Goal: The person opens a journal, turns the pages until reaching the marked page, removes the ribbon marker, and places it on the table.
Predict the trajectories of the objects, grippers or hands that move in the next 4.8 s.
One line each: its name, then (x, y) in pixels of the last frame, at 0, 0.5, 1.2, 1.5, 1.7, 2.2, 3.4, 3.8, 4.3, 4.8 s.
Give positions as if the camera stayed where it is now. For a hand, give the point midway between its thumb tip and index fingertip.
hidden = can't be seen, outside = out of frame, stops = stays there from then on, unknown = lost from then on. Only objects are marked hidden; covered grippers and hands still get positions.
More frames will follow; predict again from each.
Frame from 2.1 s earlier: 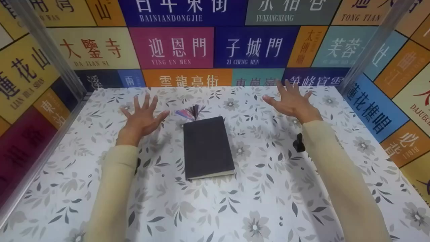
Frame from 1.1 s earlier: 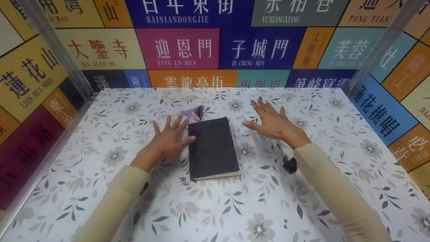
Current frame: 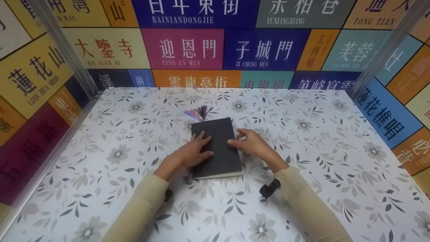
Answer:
black journal with blank pages: (216, 149) (215, 149) (216, 148) (216, 147) (216, 146) (214, 147) (211, 148) (201, 146) (194, 146) (192, 148)
left hand: (216, 141) (218, 146) (222, 145) (226, 135) (226, 129) (221, 123) (197, 118) (179, 124) (164, 123) (171, 137)
right hand: (237, 133) (236, 138) (237, 133) (238, 129) (235, 125) (226, 130) (226, 153) stops

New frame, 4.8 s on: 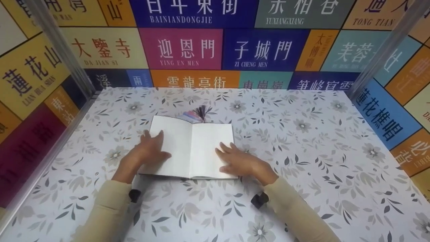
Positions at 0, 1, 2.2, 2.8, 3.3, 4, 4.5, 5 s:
left hand: (169, 138) (202, 147) (203, 147) unknown
right hand: (222, 155) (223, 155) (227, 162) (236, 131) (235, 133) (233, 137) (228, 129) (208, 145)

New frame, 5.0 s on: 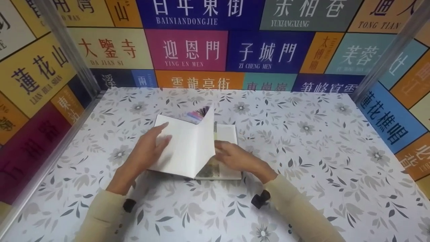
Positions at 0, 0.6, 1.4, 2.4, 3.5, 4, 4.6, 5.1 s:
cream bookmark with tassel: (210, 165) (210, 165) (210, 165) (210, 165) (210, 165) (210, 165) (207, 150) (207, 150)
left hand: (173, 126) (162, 108) (190, 133) (193, 149) (195, 147) stops
right hand: (212, 146) (202, 152) (201, 155) (204, 153) (203, 152) (214, 135) (212, 144) (215, 145)

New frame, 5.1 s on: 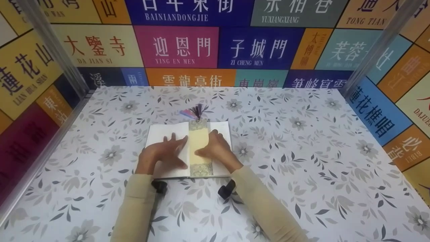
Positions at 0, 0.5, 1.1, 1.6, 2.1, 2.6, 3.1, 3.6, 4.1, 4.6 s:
cream bookmark with tassel: (200, 147) (200, 146) (205, 128) (229, 105) (248, 104) (252, 117) (257, 132) (255, 139) stops
right hand: (208, 142) (209, 140) (217, 122) (241, 100) (259, 99) (264, 114) (267, 128) (266, 137) (262, 135) (239, 134)

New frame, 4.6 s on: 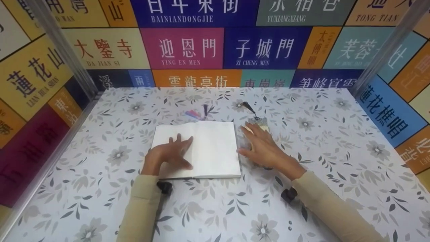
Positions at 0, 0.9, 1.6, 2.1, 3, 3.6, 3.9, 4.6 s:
right hand: (244, 135) (207, 162) (213, 165) (221, 159) (240, 122) (233, 135) (233, 133) (225, 121)

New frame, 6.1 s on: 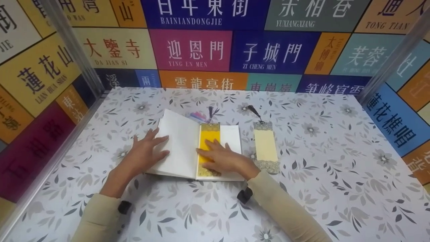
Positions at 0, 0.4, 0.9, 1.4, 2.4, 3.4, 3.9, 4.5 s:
bright yellow bookmark with tassel: (210, 150) (210, 150) (210, 150) (210, 150) (209, 150) (212, 150) (217, 149) (222, 145)
left hand: (172, 141) (181, 152) (195, 152) (199, 149) (199, 149) unknown

